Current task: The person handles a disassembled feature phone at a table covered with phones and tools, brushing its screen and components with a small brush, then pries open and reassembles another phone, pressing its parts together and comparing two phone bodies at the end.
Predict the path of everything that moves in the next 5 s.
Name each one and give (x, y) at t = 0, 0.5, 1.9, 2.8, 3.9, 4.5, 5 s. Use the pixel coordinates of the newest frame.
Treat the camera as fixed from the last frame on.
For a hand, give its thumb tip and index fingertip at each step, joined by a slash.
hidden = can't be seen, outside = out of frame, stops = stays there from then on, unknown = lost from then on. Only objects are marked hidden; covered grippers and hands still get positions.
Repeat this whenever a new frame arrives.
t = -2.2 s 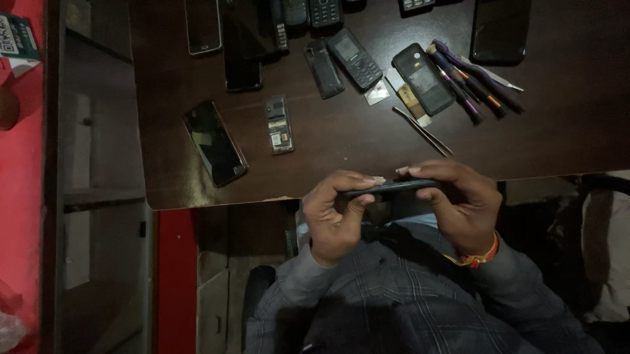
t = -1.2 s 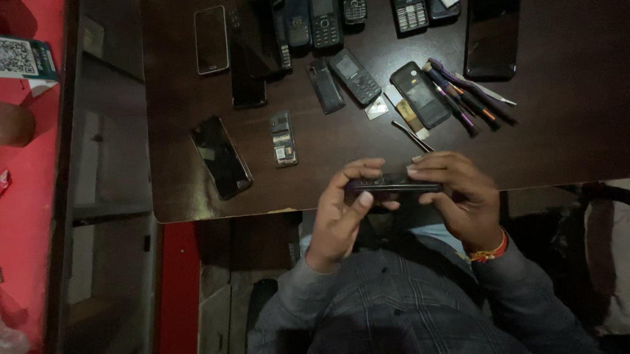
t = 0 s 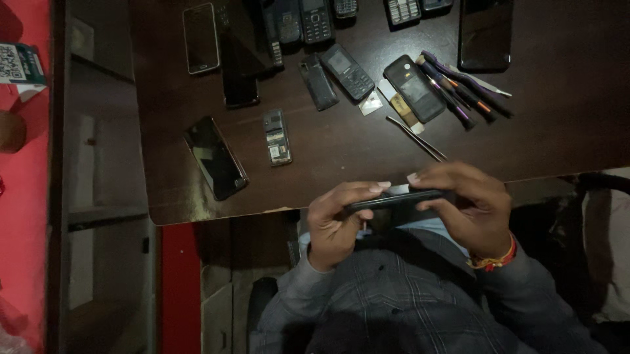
black feature phone with open back: (400, 200) (393, 207) (371, 186) (396, 215) (391, 194) (394, 164) (390, 164)
left hand: (375, 208)/(379, 191) (375, 219)/(373, 201) (363, 216)/(348, 200) (388, 255)/(379, 198) (388, 241)/(369, 187) (365, 216)/(357, 191) (333, 192)/(327, 178)
right hand: (417, 200)/(416, 181) (422, 210)/(420, 196) (406, 201)/(406, 173) (414, 210)/(410, 184) (405, 209)/(401, 174) (415, 191)/(417, 162) (391, 117)/(394, 109)

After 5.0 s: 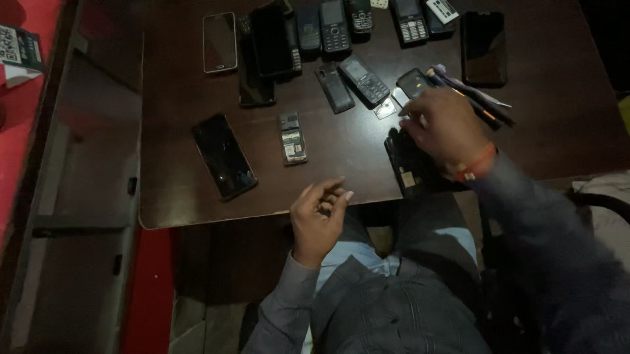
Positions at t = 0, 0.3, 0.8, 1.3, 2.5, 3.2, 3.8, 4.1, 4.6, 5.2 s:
small square silver plate: (385, 108) (383, 105) hidden hidden (411, 156) (404, 158) stops
left hand: (347, 193)/(342, 179) (348, 199)/(344, 185) (347, 200)/(345, 189) (347, 201)/(345, 191) (348, 200)/(346, 191) (348, 200)/(346, 191) stops
right hand: (402, 124)/(404, 117) (379, 116)/(395, 97) (390, 112)/(396, 102) (429, 159)/(427, 153) (417, 169)/(413, 161) (419, 175)/(410, 161) (440, 163)/(425, 154) (428, 175)/(417, 167) (429, 177)/(411, 164) (440, 177)/(426, 161)

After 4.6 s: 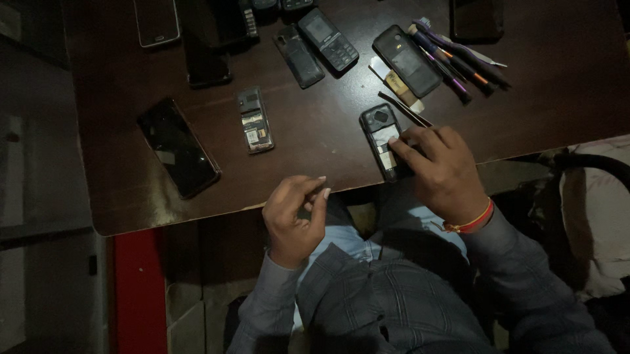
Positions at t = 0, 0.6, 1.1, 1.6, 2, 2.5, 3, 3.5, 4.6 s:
black feature phone with open back: (386, 143) (386, 143) (386, 143) (386, 143) (388, 146) (372, 160) stops
small square silver plate: (385, 136) (386, 137) (386, 137) (386, 137) (385, 139) (366, 155) stops
left hand: (324, 188)/(323, 180) (324, 190)/(322, 181) (328, 200)/(328, 192) (453, 346)/(483, 347) outside/(494, 353) (371, 202)/(366, 187) (356, 170)/(349, 143) (356, 169)/(349, 145) (364, 161)/(357, 139)
right hand: (414, 152)/(393, 139) (426, 151)/(409, 135) (419, 148)/(409, 133) (434, 143)/(430, 134) (379, 179)/(412, 146) (383, 189)/(393, 165) (384, 189)/(385, 161) (384, 189)/(383, 161) (383, 187)/(379, 159)

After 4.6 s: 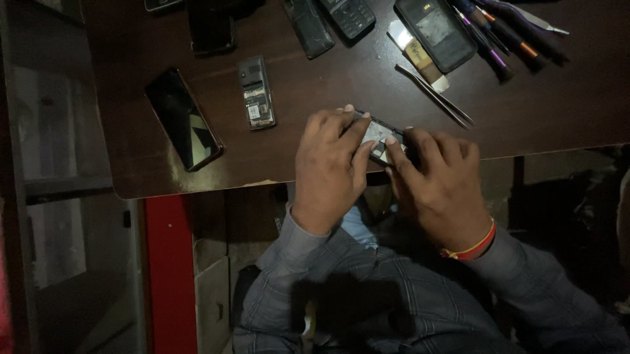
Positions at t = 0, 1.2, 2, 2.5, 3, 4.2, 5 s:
left hand: (372, 142)/(366, 116) (375, 157)/(369, 123) (375, 159)/(375, 126) (365, 158)/(371, 128) stops
right hand: (393, 171)/(391, 139) (398, 169)/(393, 141) (416, 158)/(406, 144) (413, 153)/(394, 136) (413, 162)/(401, 142) stops

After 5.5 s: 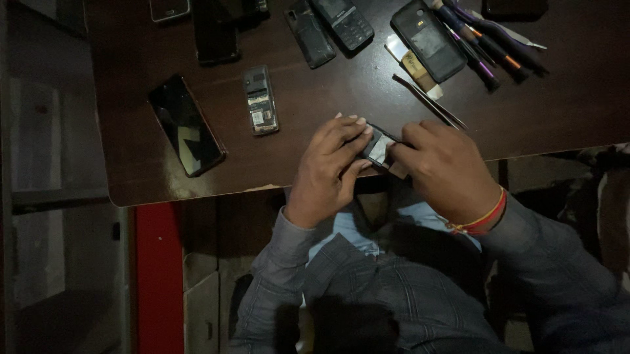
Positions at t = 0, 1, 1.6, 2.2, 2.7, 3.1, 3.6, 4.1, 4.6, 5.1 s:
left hand: (366, 162)/(372, 132) (385, 175)/(383, 156) (383, 175)/(382, 157) (380, 176)/(382, 157) (374, 175)/(381, 155) (375, 174)/(382, 155) (375, 176)/(387, 153) (376, 175)/(387, 151) (371, 160)/(365, 133) (378, 157)/(364, 120)
right hand: (405, 158)/(394, 150) (390, 186)/(396, 147) stops

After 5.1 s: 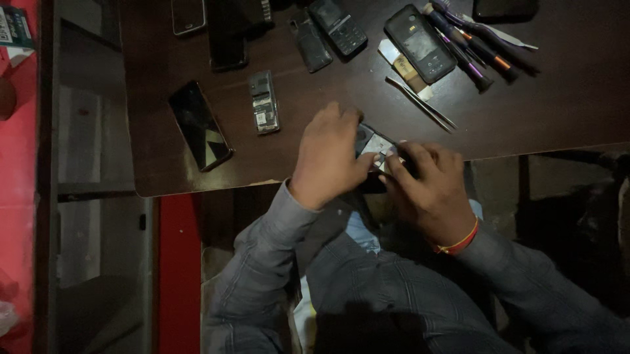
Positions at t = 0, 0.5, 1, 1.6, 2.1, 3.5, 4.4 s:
metal tweezers: (420, 103) (420, 103) (420, 103) (430, 109) (432, 160) (430, 161) (401, 150)
left hand: (372, 155)/(358, 120) (371, 158)/(359, 121) (375, 156)/(361, 117) (369, 159)/(369, 123) stops
right hand: (386, 179)/(390, 156) (386, 181)/(391, 156) (415, 159)/(416, 141) (440, 127)/(440, 107) (416, 160)/(411, 151) (406, 162)/(410, 154) (394, 159)/(393, 150)

